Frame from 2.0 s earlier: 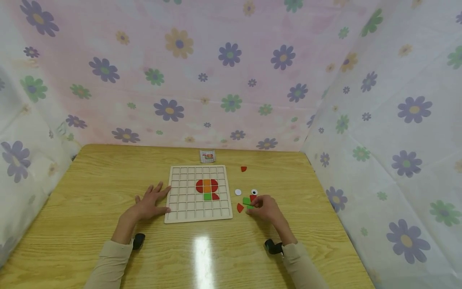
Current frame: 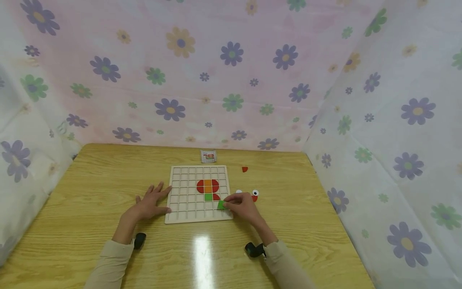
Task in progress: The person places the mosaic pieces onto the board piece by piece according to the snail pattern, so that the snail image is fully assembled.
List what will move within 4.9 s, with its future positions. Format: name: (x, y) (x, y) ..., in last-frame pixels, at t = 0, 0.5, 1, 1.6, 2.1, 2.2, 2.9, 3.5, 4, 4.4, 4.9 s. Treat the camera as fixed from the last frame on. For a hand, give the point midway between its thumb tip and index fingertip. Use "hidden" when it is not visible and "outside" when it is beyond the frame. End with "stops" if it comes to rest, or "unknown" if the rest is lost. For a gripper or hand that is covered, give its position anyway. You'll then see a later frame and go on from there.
green square tile: (221, 205) (209, 199) (202, 197) stops
right hand: (228, 204) (216, 199) (206, 195) (205, 196) (205, 197) (205, 197) (212, 199) (243, 206) (243, 209) stops

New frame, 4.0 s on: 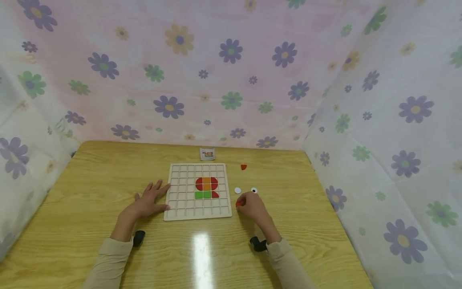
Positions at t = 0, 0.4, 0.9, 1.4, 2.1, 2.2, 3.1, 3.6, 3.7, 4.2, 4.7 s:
red quarter-circle tile: (238, 205) (238, 206) (238, 204) (228, 196) (198, 193) (196, 193) (191, 195) stops
right hand: (241, 207) (242, 208) (241, 208) (233, 198) (204, 193) (201, 193) (196, 194) (196, 194) (196, 194) (197, 194) (208, 190)

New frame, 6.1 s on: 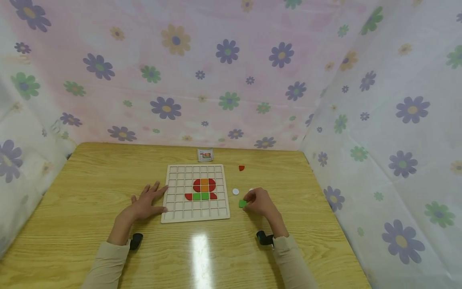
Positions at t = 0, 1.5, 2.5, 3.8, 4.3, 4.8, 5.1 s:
green square tile: (243, 204) (204, 186) (191, 187) stops
right hand: (247, 207) (208, 187) (196, 185) (193, 187) (193, 186) (202, 178) (221, 180)

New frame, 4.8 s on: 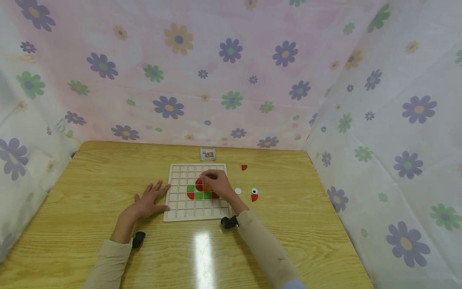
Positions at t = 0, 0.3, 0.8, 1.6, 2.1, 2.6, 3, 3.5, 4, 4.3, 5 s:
red quarter-circle tile: (254, 197) (254, 197) (254, 196) (254, 200) (252, 203) (253, 204) (251, 203) (248, 203) (243, 198) (239, 199) (227, 194)
right hand: (204, 178) (223, 179) (256, 197) (258, 203) (254, 206) (254, 208) (253, 207) (251, 201) (244, 200) (241, 200) (231, 193)

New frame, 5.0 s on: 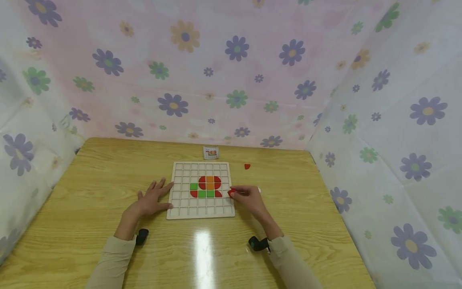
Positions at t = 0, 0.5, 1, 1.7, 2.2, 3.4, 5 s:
red quarter-circle tile: (231, 193) (217, 191) (203, 178) (196, 177) stops
red quarter-circle tile: (247, 166) (247, 166) (247, 166) (247, 166) (247, 166) hidden (232, 173)
right hand: (234, 193) (221, 190) (208, 180) (198, 176) (197, 179) (241, 163) (235, 172)

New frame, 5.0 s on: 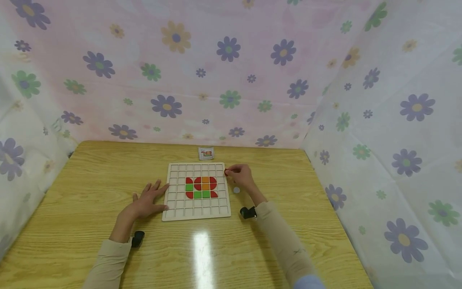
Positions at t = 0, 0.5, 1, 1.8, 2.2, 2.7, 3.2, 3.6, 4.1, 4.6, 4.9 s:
red quarter-circle tile: (227, 173) (203, 178) (186, 177) (181, 181) stops
right hand: (230, 171) (207, 176) (190, 175) (185, 180) (185, 180) (204, 163) (234, 191) (238, 193) (237, 192) (236, 191) (236, 189)

